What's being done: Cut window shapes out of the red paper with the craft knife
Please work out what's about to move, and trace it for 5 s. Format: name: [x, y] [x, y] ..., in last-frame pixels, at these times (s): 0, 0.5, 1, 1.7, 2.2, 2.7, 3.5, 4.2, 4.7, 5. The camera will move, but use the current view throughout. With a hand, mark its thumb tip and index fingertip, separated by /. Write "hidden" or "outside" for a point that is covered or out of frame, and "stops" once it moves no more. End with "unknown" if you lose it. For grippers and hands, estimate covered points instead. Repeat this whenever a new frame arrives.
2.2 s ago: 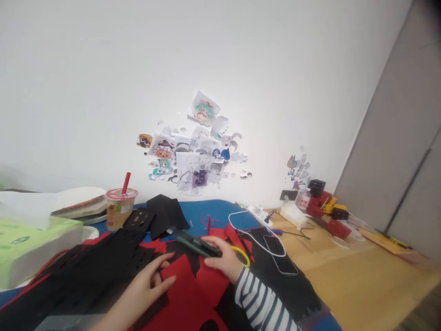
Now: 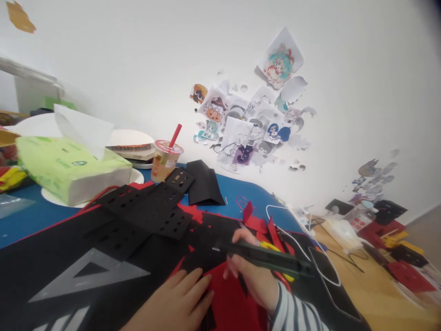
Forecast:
red paper cutout sheet: [229, 305] [228, 310] [227, 315] [226, 316] [227, 321] stops
dark green craft knife: [267, 259] [269, 284] [273, 291] [273, 298] stops
right hand: [232, 254]/[233, 244] [230, 276]/[221, 278] [230, 283]/[219, 282] [231, 289]/[220, 285] [231, 289]/[220, 286] [231, 289]/[220, 286] [231, 287]/[221, 283] [231, 289]/[222, 285] stops

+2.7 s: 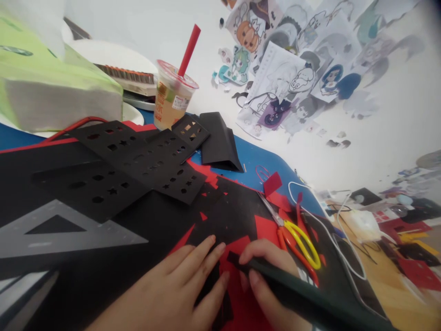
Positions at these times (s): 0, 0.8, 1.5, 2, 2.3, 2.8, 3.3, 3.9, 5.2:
left hand: [222, 316]/[230, 275] [226, 315]/[230, 277] [223, 311]/[228, 276] [223, 307]/[226, 276] [223, 309]/[227, 278] [223, 311]/[226, 278] stops

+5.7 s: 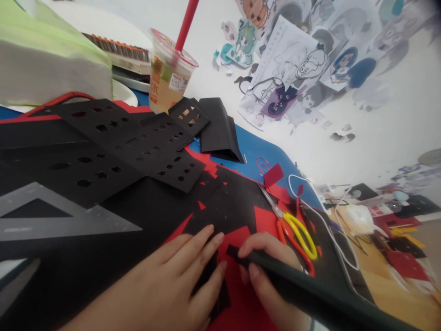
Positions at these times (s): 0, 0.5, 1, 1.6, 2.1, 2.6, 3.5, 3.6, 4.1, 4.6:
red paper cutout sheet: [243, 301] [243, 302] [243, 300] [242, 300] [238, 290] [241, 275] [250, 300] [250, 300] [251, 289] [249, 302]
dark green craft knife: [305, 291] [307, 291] [307, 288] [305, 287] [307, 288] [303, 280] [318, 289] [314, 288] [359, 316] [319, 281]
left hand: [219, 301]/[225, 267] [222, 302]/[226, 267] [218, 299]/[225, 267] [218, 297]/[225, 267] [210, 290]/[225, 264] [222, 255]/[232, 236] [234, 261]/[233, 265] [231, 260]/[229, 265] [214, 248]/[218, 254] [214, 236]/[215, 250]
right hand: [250, 264]/[238, 261] [251, 262]/[240, 261] [249, 264]/[237, 260] [247, 266]/[235, 260] [250, 265]/[241, 262] [263, 227]/[263, 212] [269, 226]/[267, 212] [266, 227]/[264, 213] [284, 243]/[282, 232] [254, 264]/[241, 258]

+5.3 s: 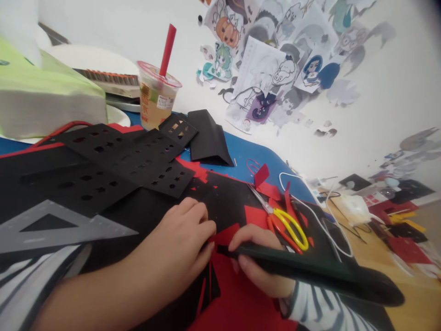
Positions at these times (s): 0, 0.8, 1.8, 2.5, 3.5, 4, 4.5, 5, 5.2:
dark green craft knife: [303, 268] [304, 270] [307, 279] [302, 277] [299, 274] stops

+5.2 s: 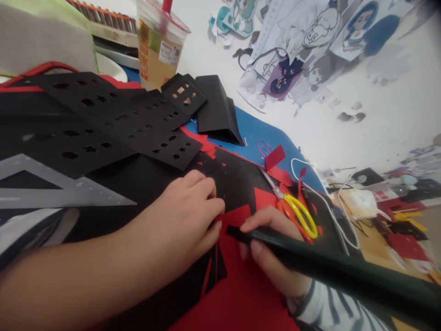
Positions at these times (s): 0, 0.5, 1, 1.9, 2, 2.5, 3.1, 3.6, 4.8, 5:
red paper cutout sheet: [245, 291] [245, 291] [244, 292] [245, 293] [245, 293] [245, 293] [244, 292] [245, 291] [245, 269] [245, 266]
dark green craft knife: [326, 266] [325, 267] [325, 266] [327, 269] [328, 269] [325, 270] [326, 269] [331, 270] [278, 253] [286, 252]
left hand: [217, 216]/[212, 228] [217, 215]/[211, 229] [218, 215]/[211, 229] [217, 216]/[210, 229] [217, 216]/[210, 229] [217, 215]/[210, 228] [217, 215]/[210, 230] [216, 216]/[210, 231] [221, 235]/[225, 242] [223, 230]/[226, 240]
right hand: [253, 242]/[245, 236] [251, 243]/[243, 237] [252, 243]/[242, 239] [255, 244]/[244, 240] [255, 244]/[245, 240] [253, 244]/[240, 240] [253, 245]/[241, 241] [253, 245]/[245, 239] [247, 203]/[242, 186] [250, 200]/[246, 182]

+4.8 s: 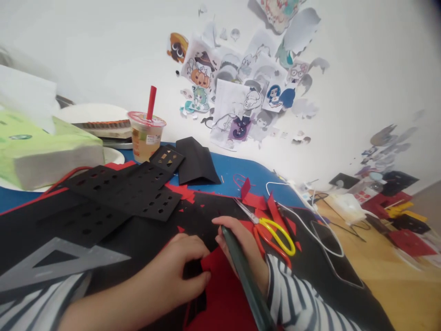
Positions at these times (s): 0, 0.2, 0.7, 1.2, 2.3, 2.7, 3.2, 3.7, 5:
red paper cutout sheet: [224, 299] [224, 296] [220, 287] [224, 280] [217, 313] [221, 314] stops
dark green craft knife: [245, 276] [248, 273] [281, 267] [315, 253] [265, 280] [260, 271] [260, 271] [259, 273] [259, 279]
left hand: [202, 272]/[206, 277] [204, 267]/[207, 276] [200, 269]/[201, 276] [189, 248]/[185, 259] [191, 258]/[182, 276] stops
right hand: [220, 237]/[212, 225] [219, 235]/[213, 221] [232, 238]/[220, 225] [245, 236]/[244, 228] [220, 274]/[207, 270] [219, 274]/[207, 273] [219, 275]/[206, 278] stops

